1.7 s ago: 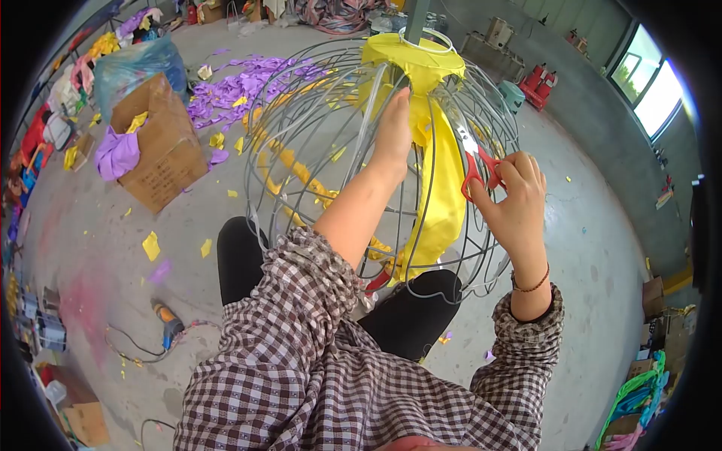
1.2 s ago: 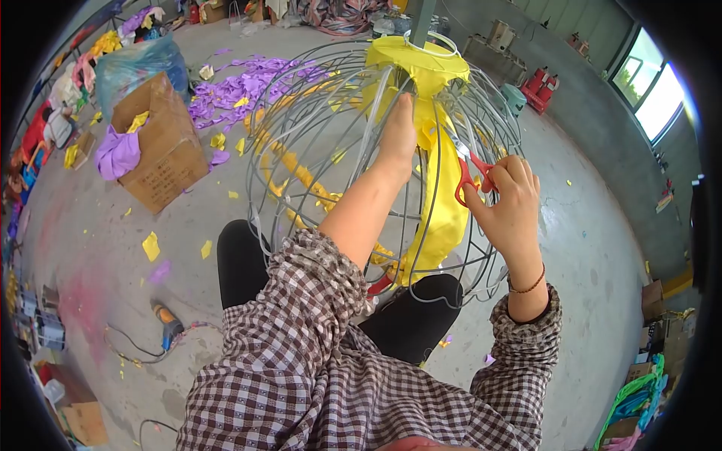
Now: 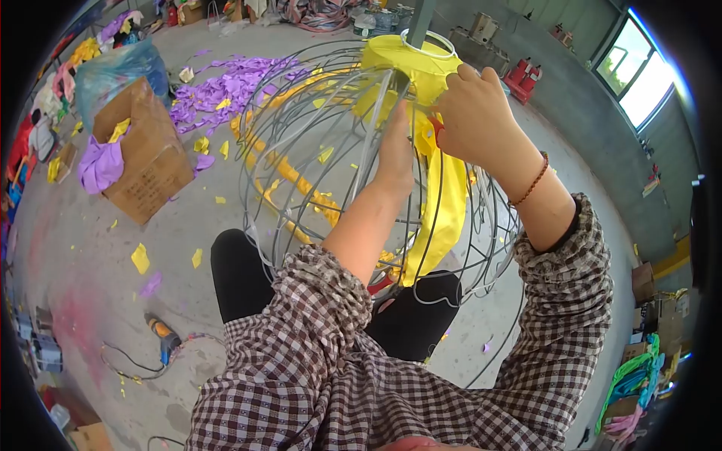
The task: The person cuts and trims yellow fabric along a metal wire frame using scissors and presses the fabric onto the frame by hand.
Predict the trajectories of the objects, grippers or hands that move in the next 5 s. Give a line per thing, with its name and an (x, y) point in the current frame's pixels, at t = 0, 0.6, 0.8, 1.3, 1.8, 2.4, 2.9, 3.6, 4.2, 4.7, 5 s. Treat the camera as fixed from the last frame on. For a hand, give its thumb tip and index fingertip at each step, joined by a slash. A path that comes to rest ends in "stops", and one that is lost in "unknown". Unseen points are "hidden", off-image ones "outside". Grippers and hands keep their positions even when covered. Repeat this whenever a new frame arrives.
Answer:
red-handled scissors: (435, 124) (434, 115) (434, 112) (433, 104) (434, 105) (436, 106) (427, 113) (425, 112) (515, 109) (544, 187) (530, 193)
round wire lantern frame: (378, 175) (364, 171) (366, 170) (379, 167) (383, 169) (383, 167) (383, 168) (383, 165) (426, 145) (452, 154) (451, 150)
yellow fabric strip: (444, 186) (446, 179) (448, 178) (446, 176) (449, 179) (449, 176) (453, 177) (451, 175) (454, 166) stops
left hand: (405, 104)/(420, 99) (417, 105)/(430, 95) (418, 105)/(430, 96) (429, 118)/(420, 99) (431, 123)/(417, 105) (425, 121)/(424, 99) (435, 117)/(435, 101) (437, 118)/(440, 103) (454, 124)/(458, 98) (428, 81)/(427, 79) (425, 88)/(425, 85)
right hand: (443, 120)/(450, 110) (433, 110)/(439, 103) (433, 113)/(437, 108) (450, 104)/(456, 91) (445, 108)/(464, 97) (444, 109)/(463, 99) (438, 112)/(454, 98) (435, 108)/(449, 101) (514, 135)/(519, 150) (529, 191)/(518, 191) (514, 199)/(508, 196)

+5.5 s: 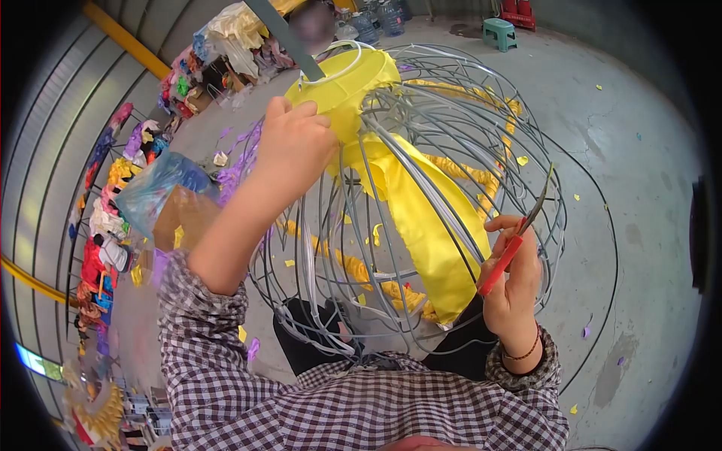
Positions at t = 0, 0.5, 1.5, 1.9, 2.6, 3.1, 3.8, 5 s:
red-handled scissors: (517, 238) (508, 237) (504, 233) (504, 222) (303, 374) (231, 342) (252, 383) hidden
yellow fabric strip: (424, 212) (424, 212) (424, 212) (424, 212) (424, 212) (424, 212) (448, 219) (415, 207)
left hand: (331, 143)/(326, 144) (330, 142)/(325, 145) (325, 172)/(329, 151) (327, 186)/(321, 170) (298, 382)/(325, 379) (216, 320)/(242, 335) (231, 359)/(269, 388) unknown
right hand: (479, 266)/(493, 234) (474, 264)/(491, 235) (472, 264)/(487, 236) (474, 260)/(477, 240) (336, 392)/(331, 372) (485, 222)/(480, 198) (440, 161)/(460, 150) (391, 154)/(411, 128)

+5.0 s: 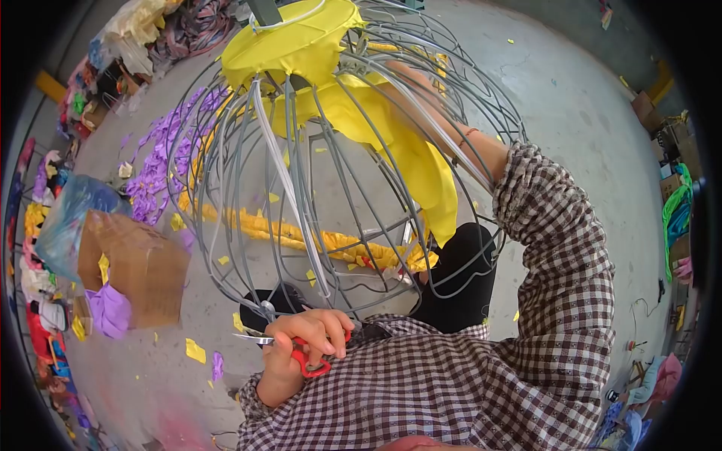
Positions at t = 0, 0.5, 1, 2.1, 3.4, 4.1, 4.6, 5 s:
red-handled scissors: hidden (303, 343) (289, 338) (355, 314) (397, 175) (388, 185) (391, 178) (397, 173)
yellow fabric strip: (397, 135) (395, 120) (392, 110) (385, 120) (385, 120) (385, 120) (386, 120) (378, 118)
right hand: (372, 91)/(381, 71) (385, 82)/(393, 77) (385, 81)/(396, 81) (379, 328)/(376, 300) (399, 179)/(404, 207) (389, 169)/(401, 208) (393, 170)/(401, 209) (404, 171)/(407, 211)

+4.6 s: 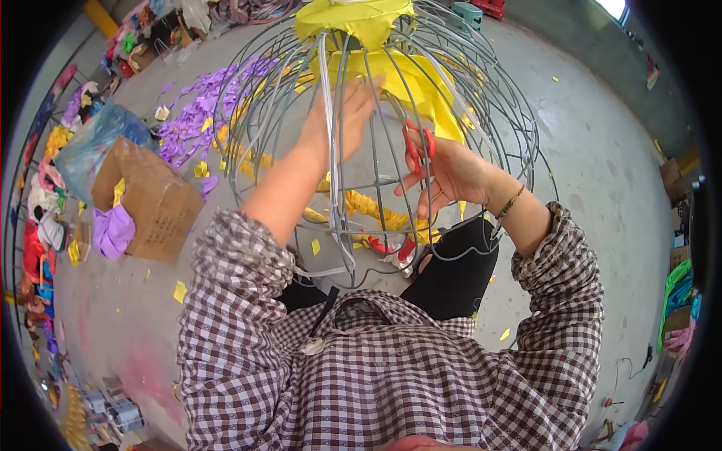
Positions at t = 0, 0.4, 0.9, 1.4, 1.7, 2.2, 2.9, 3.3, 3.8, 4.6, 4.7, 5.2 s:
red-handled scissors: (414, 138) (421, 136) (405, 125) (399, 118) (400, 119) (397, 116) (397, 114) (396, 106) (401, 108) (401, 114) stops
left hand: (359, 116)/(381, 89) (361, 126)/(381, 98) (364, 128)/(385, 100) (366, 131)/(388, 101) (361, 131)/(382, 99) (361, 132)/(380, 99) (363, 135)/(383, 101) (360, 134)/(380, 102) (374, 112)/(388, 91) stops
right hand: (417, 131)/(418, 168) (427, 135)/(423, 173) (413, 106)/(411, 152) (408, 98)/(404, 146) (405, 106)/(410, 147) (400, 106)/(397, 149) (401, 96)/(393, 137) (401, 98)/(402, 135) (402, 100)/(404, 138) (400, 108)/(405, 143) (399, 108)/(403, 145) (398, 102)/(396, 144)

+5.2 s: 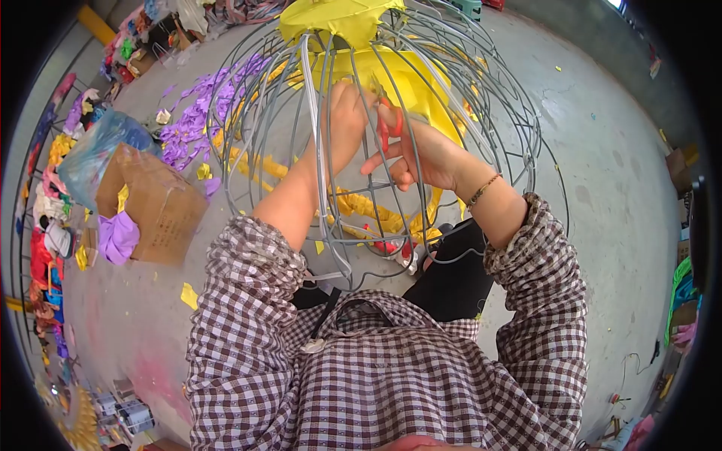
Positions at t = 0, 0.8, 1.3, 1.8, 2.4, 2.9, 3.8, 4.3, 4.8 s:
red-handled scissors: (386, 115) (389, 121) (389, 119) (391, 119) (388, 116) (387, 115) (398, 126) (388, 119) (382, 116)
left hand: (366, 111)/(377, 97) (354, 114)/(350, 96) (365, 97)/(353, 94) (364, 86)/(350, 87) unknown
right hand: (386, 102)/(387, 147) (385, 110)/(382, 144) (386, 112)/(387, 149) (385, 112)/(391, 150) (385, 108)/(389, 150) (384, 109)/(388, 151) (394, 139)/(414, 173) (384, 125)/(401, 162) (378, 103)/(379, 149)

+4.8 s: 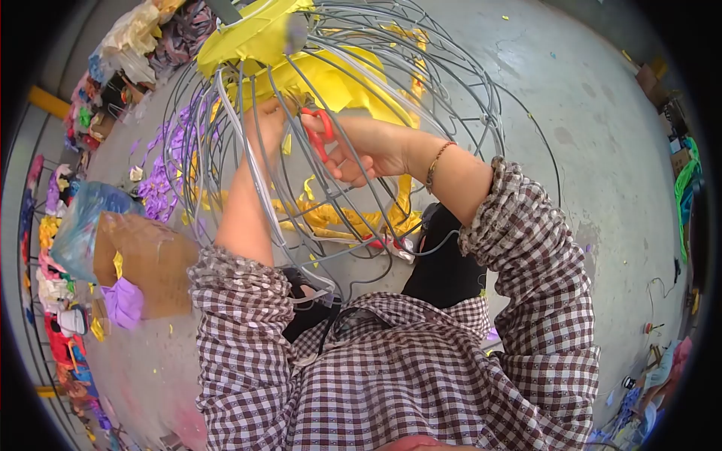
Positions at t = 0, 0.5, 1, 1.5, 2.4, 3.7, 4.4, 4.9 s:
red-handled scissors: (314, 124) (309, 122) (311, 122) (330, 132) (354, 171) (328, 125) (323, 119) (322, 116)
right hand: (305, 112)/(322, 158) (304, 111)/(320, 156) (300, 113)/(320, 154) (318, 134)/(347, 167) (370, 194)/(389, 196) (329, 140)/(360, 150) (318, 124)/(355, 147) (320, 123)/(344, 139)

